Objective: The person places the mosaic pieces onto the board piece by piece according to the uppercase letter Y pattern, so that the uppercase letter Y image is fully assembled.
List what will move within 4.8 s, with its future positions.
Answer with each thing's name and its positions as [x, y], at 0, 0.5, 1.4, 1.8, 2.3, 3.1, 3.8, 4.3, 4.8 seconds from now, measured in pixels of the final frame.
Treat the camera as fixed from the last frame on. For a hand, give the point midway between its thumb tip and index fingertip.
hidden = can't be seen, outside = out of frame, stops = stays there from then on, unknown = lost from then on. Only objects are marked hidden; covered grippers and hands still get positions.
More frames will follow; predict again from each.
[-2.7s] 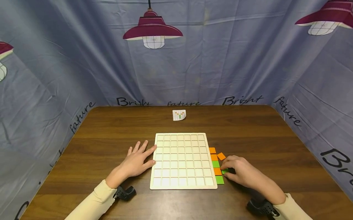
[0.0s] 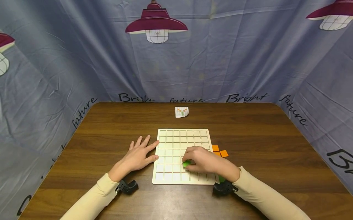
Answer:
right hand: [188, 166] [186, 170] [186, 171] [186, 172] [189, 168] [220, 160] stops

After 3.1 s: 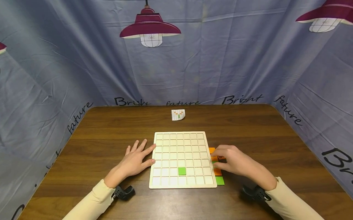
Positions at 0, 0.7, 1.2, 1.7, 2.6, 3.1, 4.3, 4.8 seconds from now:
green square mosaic tile: [215, 163] [215, 163] [215, 163] [215, 163] [220, 164] [222, 164] [212, 160] [194, 161]
right hand: [216, 162] [220, 164] [218, 163] [218, 163] [224, 165] [225, 166] [213, 161] [197, 162]

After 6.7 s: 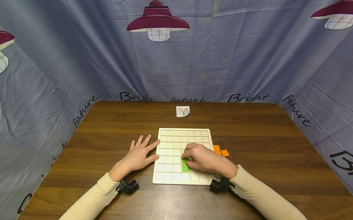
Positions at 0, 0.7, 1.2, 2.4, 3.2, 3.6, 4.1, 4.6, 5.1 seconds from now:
green square mosaic tile: [221, 178] [221, 178] [221, 178] [221, 178] [224, 179] [225, 176] [225, 176] [225, 176] [227, 173]
right hand: [187, 161] [187, 161] [191, 158] [227, 171] [224, 181] [225, 178] [226, 178] [225, 178] [227, 174]

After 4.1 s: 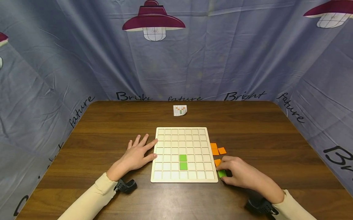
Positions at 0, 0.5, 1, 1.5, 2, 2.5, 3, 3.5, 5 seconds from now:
green square mosaic tile: [222, 174] [222, 173] [223, 170] [220, 163] [207, 157] [194, 151] [184, 150] stops
right hand: [223, 175] [222, 175] [224, 172] [221, 165] [208, 158] [195, 153] [187, 152] [184, 151] [183, 150]

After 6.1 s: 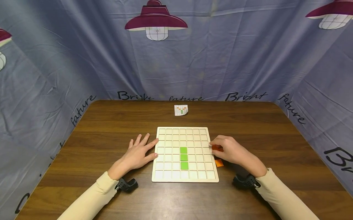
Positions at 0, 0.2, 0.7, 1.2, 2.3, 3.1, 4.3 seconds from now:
orange square mosaic tile: [223, 150] [223, 150] [223, 150] [223, 150] [223, 151] [223, 151] [208, 147]
right hand: [214, 149] [220, 150] [225, 151] [224, 151] [224, 151] [224, 151] [209, 148]

